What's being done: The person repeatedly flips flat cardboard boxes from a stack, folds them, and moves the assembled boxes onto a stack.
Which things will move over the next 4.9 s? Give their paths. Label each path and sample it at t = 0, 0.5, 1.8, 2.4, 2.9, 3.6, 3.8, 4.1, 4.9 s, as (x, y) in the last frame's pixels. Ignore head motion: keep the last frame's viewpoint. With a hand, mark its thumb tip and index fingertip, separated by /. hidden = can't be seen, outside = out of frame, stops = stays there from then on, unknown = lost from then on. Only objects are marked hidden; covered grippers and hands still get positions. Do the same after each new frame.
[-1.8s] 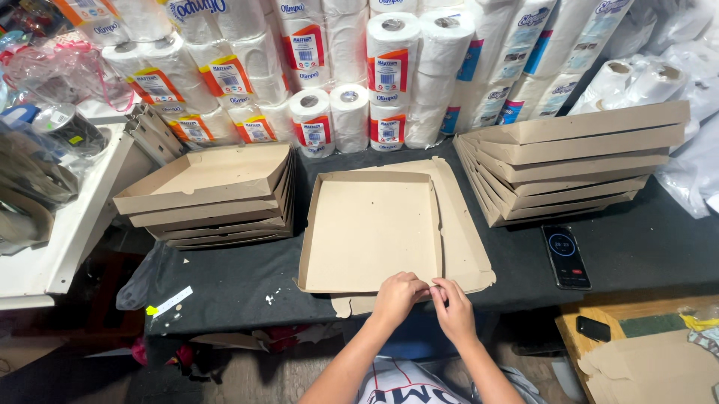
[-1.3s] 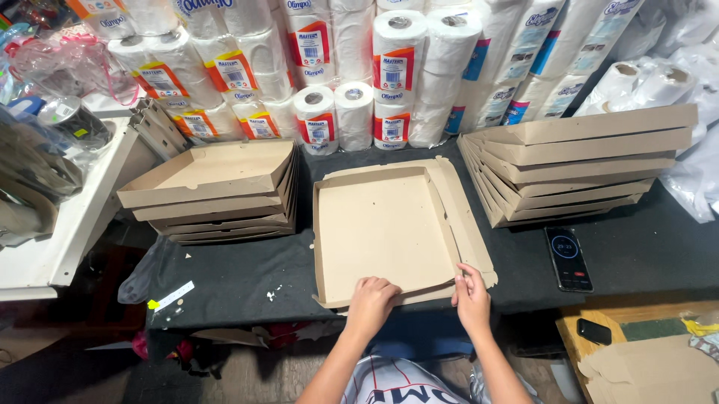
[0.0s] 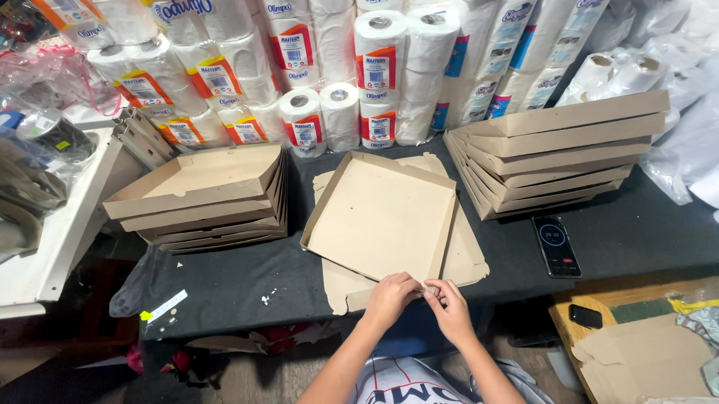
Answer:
brown cardboard box: (381, 220) (380, 220) (387, 234) (385, 236) (344, 196) (205, 167) (198, 175) (197, 160) (194, 170)
left hand: (422, 294)/(418, 292) (411, 290)/(408, 288) (352, 315)/(360, 312) (349, 317)/(343, 311) (298, 315)/(295, 318) (116, 248)/(102, 230) (82, 218)/(60, 194) (87, 193)/(65, 170) (145, 199)/(108, 182)
right hand: (426, 292)/(423, 283) (418, 290)/(421, 281) (472, 254)/(467, 247) (473, 258)/(471, 270) (456, 245)/(453, 230) (302, 192)/(302, 166) (283, 172)/(288, 143) (270, 158)/(274, 131) (281, 186)/(284, 157)

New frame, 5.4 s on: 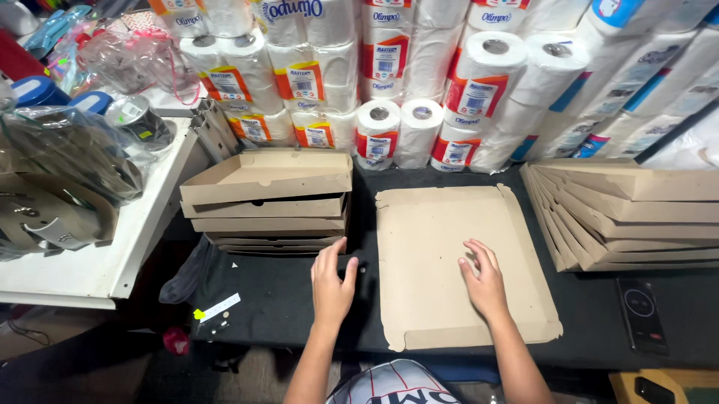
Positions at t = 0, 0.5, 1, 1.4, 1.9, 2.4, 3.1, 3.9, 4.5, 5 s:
brown cardboard box: (458, 264) (458, 264) (463, 265) (469, 265) (471, 248) (511, 282) (499, 304) (465, 266) stops
left hand: (351, 258)/(343, 238) (418, 305)/(396, 287) (436, 312)/(404, 289) (425, 304)/(399, 286) (406, 295)/(392, 278) (438, 333)/(395, 276) (444, 384)/(421, 354) (461, 339)/(457, 333) (461, 319)/(453, 323) (458, 332)/(453, 329)
right hand: (461, 260)/(464, 242) (519, 293)/(534, 278) (525, 292)/(540, 277) (538, 295)/(547, 273) (542, 317)/(558, 283) (564, 294)/(586, 280) (574, 310)/(578, 290) (532, 354)/(530, 337) (526, 328)/(535, 323) (539, 322)/(545, 312)

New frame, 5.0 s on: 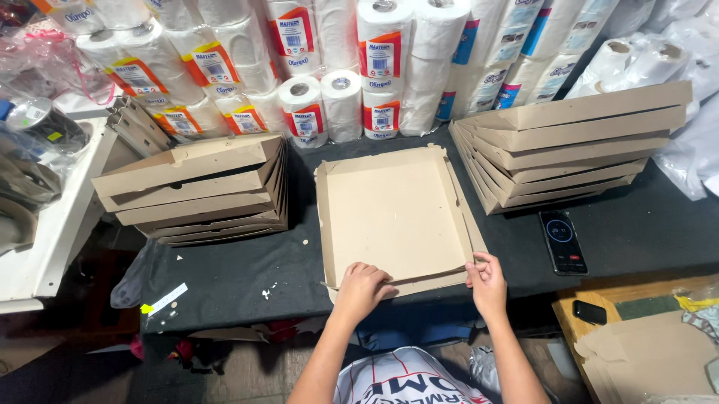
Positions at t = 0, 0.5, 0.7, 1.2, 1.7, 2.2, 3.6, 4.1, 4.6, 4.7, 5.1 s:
brown cardboard box: (393, 220) (390, 222) (392, 220) (392, 205) (390, 205) (391, 202) (408, 224) (385, 230) (379, 220) stops
left hand: (392, 283)/(389, 282) (358, 305)/(366, 304) (392, 304)/(396, 307) (424, 286)/(413, 276) (412, 282)/(413, 279) (407, 279)/(409, 276) (393, 309)/(402, 304) (418, 321)/(426, 315) (430, 288)/(419, 289) (430, 286)/(420, 284) (418, 289)/(424, 283)
right hand: (468, 263)/(473, 254) (478, 246)/(485, 239) (453, 255)/(463, 241) (425, 281)/(425, 284) (413, 279)/(421, 281) (410, 279)/(414, 275) (466, 266)/(475, 254) (446, 279)/(439, 269) (431, 284)/(431, 270) (432, 285)/(432, 278) (426, 284)/(428, 285)

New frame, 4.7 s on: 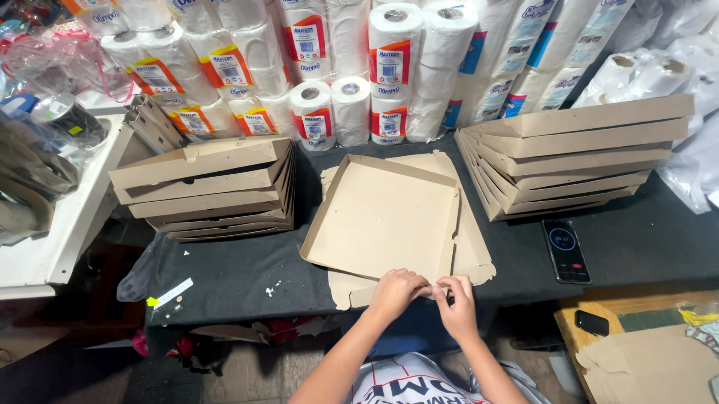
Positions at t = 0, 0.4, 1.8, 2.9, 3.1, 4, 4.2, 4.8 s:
brown cardboard box: (384, 222) (383, 220) (398, 222) (392, 211) (390, 210) (387, 209) (393, 218) (404, 228)
left hand: (432, 289)/(422, 287) (420, 292)/(427, 286) (368, 294)/(373, 288) (417, 291)/(417, 289) (410, 289)/(416, 287) (398, 284)/(405, 281) (387, 285)/(394, 280) (355, 286)/(344, 262)
right hand: (435, 289)/(435, 281) (428, 287)/(430, 288) (475, 260)/(474, 255) (426, 288)/(423, 279) (420, 290)/(422, 277) (418, 280)/(418, 277) (436, 277)/(440, 281) (468, 278)/(475, 287)

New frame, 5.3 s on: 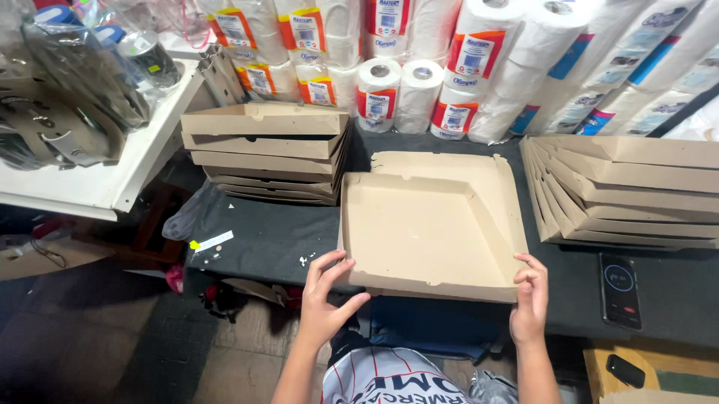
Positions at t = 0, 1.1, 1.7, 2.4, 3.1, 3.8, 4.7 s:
brown cardboard box: (425, 237) (257, 192) (261, 184) (252, 178) stops
brown cardboard box: (472, 180) (472, 180) (472, 180) (472, 180) (472, 180) (456, 222) (478, 258)
left hand: (366, 294)/(354, 266) (153, 168)/(126, 146) (196, 159)/(157, 139) (337, 216)/(334, 202) (403, 254)/(376, 239) (405, 264)/(384, 234) (390, 251)/(364, 211)
right hand: (524, 280)/(512, 284) (327, 168)/(342, 145) (333, 180)/(348, 150) (447, 234)/(456, 220) (492, 265)/(515, 255) (525, 258)/(536, 249) (543, 241)/(556, 222)

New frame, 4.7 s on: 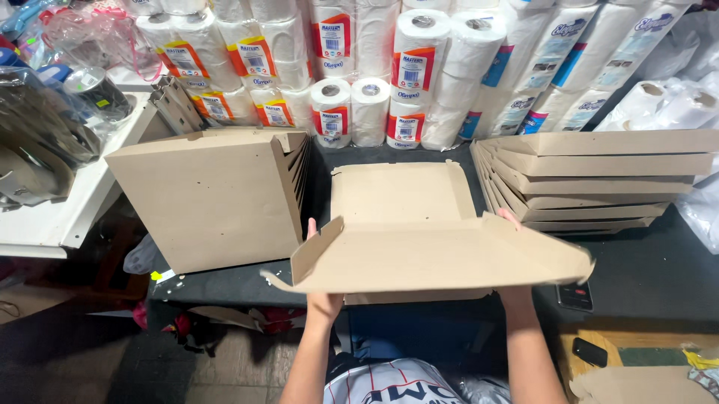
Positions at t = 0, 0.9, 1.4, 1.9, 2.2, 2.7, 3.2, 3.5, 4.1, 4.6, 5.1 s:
brown cardboard box: (427, 258) (407, 228) (408, 220) (405, 217) (403, 216) (403, 216) (405, 218) (406, 220) (398, 224) (400, 211) (401, 210)
left hand: (345, 260)/(317, 224) (357, 289)/(357, 285) (374, 275)/(372, 278) (377, 274)/(374, 278) (377, 274)/(376, 277) (376, 273)/(376, 277) (379, 277)/(378, 279) (370, 297)/(371, 288) (394, 305)/(398, 308) (415, 290)/(424, 290) (415, 290)/(414, 286)
right hand: (489, 237)/(499, 218) (477, 299)/(480, 273) (475, 274)/(481, 272) (470, 273)/(478, 270) (471, 272)/(479, 270) (472, 269)/(479, 269) (477, 267)/(481, 263) (488, 262)/(491, 255) (466, 263)/(475, 249) (426, 294)/(429, 291) (421, 291)/(424, 289)

